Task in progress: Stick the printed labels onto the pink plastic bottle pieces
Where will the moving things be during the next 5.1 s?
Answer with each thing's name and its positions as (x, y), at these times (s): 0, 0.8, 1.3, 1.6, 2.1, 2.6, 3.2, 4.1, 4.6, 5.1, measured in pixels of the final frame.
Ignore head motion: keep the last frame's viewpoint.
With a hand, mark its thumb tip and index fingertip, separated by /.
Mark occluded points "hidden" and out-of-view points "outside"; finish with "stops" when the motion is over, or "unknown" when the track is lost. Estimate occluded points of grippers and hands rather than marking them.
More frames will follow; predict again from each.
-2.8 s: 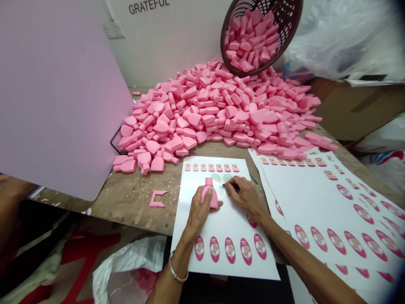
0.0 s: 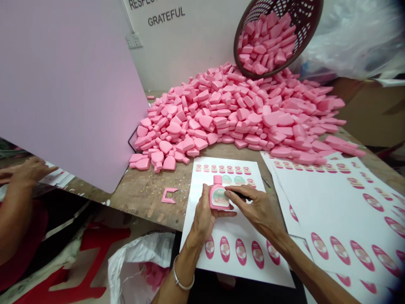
pink plastic bottle piece: hidden hidden hidden hidden (240, 222) (237, 195) (236, 195) (231, 193) stops
black tweezers: (237, 193) (233, 193) (247, 166) (261, 142) (273, 195) (257, 193) (256, 191) (261, 190) (255, 196) (254, 195)
round pale green label: hidden hidden (243, 193) (243, 193) (243, 193) (243, 193) (243, 193) (242, 193) (234, 196) (233, 196)
left hand: (206, 184)/(224, 186) (225, 200)/(225, 191) unknown
right hand: (228, 193)/(224, 190) (230, 193)/(228, 185) (237, 167)/(238, 163) (258, 142)/(260, 143) (260, 199)/(252, 191) (252, 191)/(252, 192) (246, 189)/(252, 191) (250, 188)/(245, 184) (242, 191)/(237, 188) (239, 191)/(235, 188)

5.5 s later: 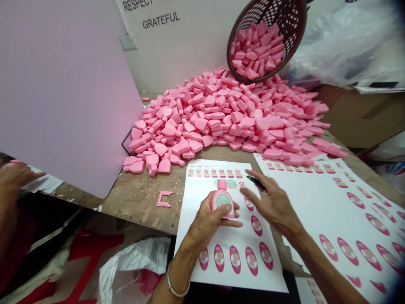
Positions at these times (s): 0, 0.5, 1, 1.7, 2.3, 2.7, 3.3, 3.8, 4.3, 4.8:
pink plastic bottle piece: hidden hidden (236, 159) (214, 207) (226, 188) stops
black tweezers: (255, 182) (240, 150) (243, 163) (253, 207) (246, 185) stops
right hand: (238, 190)/(240, 173) (232, 153)/(236, 150) (234, 161)/(245, 161) (248, 206)/(249, 198) (242, 186)/(242, 187) stops

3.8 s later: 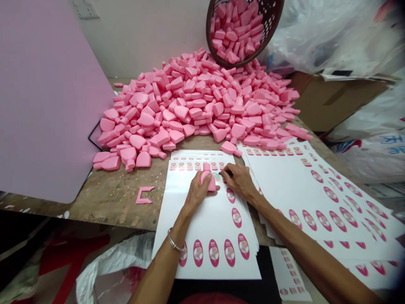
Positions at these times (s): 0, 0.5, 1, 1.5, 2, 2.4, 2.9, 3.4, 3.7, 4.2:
pink plastic bottle piece: (208, 179) (208, 181) (208, 181) (208, 180) (209, 180) (209, 181) (208, 181) (207, 179) (207, 180) (213, 196)
black tweezers: (227, 173) (228, 175) (228, 175) (227, 174) (227, 172) (225, 172) (226, 173) (230, 172) (247, 168) (234, 192)
round pale green label: (216, 177) (216, 177) (216, 177) (216, 177) (216, 177) (216, 177) (216, 177) (218, 177) (232, 169) (215, 200)
left hand: (214, 174)/(213, 175) (214, 174)/(213, 176) (213, 174)/(213, 175) (213, 174)/(212, 175) (212, 174)/(213, 175) (213, 173)/(213, 175) (213, 173)/(213, 174) (210, 173)/(212, 173) (209, 172)/(213, 175) (201, 182)/(220, 186)
right hand: (223, 173)/(224, 176) (224, 173)/(225, 176) (224, 174)/(224, 177) (220, 174)/(225, 174) (226, 171)/(226, 172) (222, 172)/(222, 173) (222, 172)/(223, 174) (221, 172)/(226, 173) (234, 166)/(233, 165) (221, 192)/(217, 185)

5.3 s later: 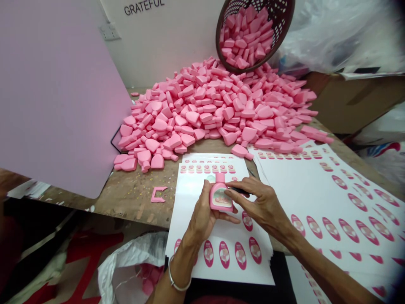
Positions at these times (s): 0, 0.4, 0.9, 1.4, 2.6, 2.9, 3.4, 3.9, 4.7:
pink plastic bottle piece: (221, 194) (221, 196) (200, 232) hidden hidden hidden hidden hidden hidden
pink plastic bottle piece: (240, 151) (240, 151) (240, 151) (238, 166) (205, 185) stops
black tweezers: (239, 190) (235, 184) (240, 173) (258, 162) (224, 176) (224, 177) (222, 177) (237, 172) (224, 186)
round pale green label: (222, 198) (221, 197) (199, 233) hidden hidden hidden hidden hidden hidden
round pale green label: (211, 179) (211, 179) (211, 179) (211, 179) (211, 179) (211, 179) (212, 178) (218, 169) (203, 189)
left hand: (209, 181)/(230, 186) (230, 201)/(229, 191) (206, 233)/(207, 221) (191, 222)/(190, 210) (212, 178)/(209, 179) (211, 178)/(208, 179) (209, 177)/(208, 179) (206, 176)/(208, 177) (191, 175)/(212, 178)
right hand: (228, 190)/(225, 185) (237, 183)/(234, 176) (227, 177)/(230, 165) (247, 172)/(246, 168) (221, 176)/(222, 179) (220, 177)/(222, 179) (218, 176)/(221, 176) (224, 169)/(226, 172) (213, 184)/(210, 180)

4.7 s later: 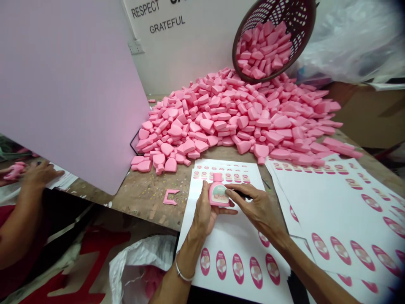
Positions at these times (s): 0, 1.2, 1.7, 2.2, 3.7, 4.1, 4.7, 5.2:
pink plastic bottle piece: (261, 152) (261, 152) (261, 152) (258, 168) (222, 236) (218, 237) (232, 227) (241, 230)
black tweezers: (239, 193) (236, 183) (255, 165) (280, 173) (304, 281) (288, 270) outside (281, 225)
white sheet of printed labels: (229, 228) (229, 228) (229, 228) (229, 228) (229, 228) (229, 225) (345, 223) (340, 215)
left hand: (206, 180)/(226, 185) (224, 191)/(223, 186) unknown
right hand: (228, 190)/(224, 186) (235, 186)/(232, 176) (242, 169)/(246, 163) (264, 178)/(267, 179) (288, 267)/(291, 272) (283, 266)/(279, 266) outside (286, 224)/(281, 221)

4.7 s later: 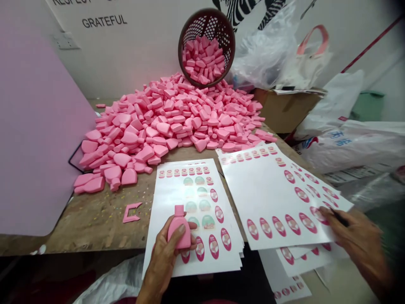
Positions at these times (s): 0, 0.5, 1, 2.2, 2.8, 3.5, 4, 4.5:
pink plastic bottle piece: (180, 230) (193, 227) (196, 228) (191, 226) (189, 226) (182, 226) hidden hidden
pink plastic bottle piece: (201, 144) (201, 144) (201, 144) (201, 144) (201, 144) (201, 144) (201, 144) (197, 152)
black tweezers: (339, 217) (230, 209) (222, 219) (220, 217) (211, 219) (214, 197) (205, 161) (204, 149)
round pale green label: (208, 223) (208, 223) (208, 223) (201, 221) (194, 225) (187, 226) hidden hidden
left hand: (185, 224)/(186, 216) (195, 220)/(199, 215) (202, 219)/(202, 217) (181, 212)/(199, 213) (175, 212)/(196, 208) (192, 226)/(195, 216) unknown
right hand: (321, 209)/(322, 215) (233, 207)/(230, 205) (217, 216)/(216, 218) (207, 217)/(205, 210) (200, 221)/(197, 215) (207, 204)/(205, 190) (199, 164)/(200, 158) (205, 151)/(200, 149)

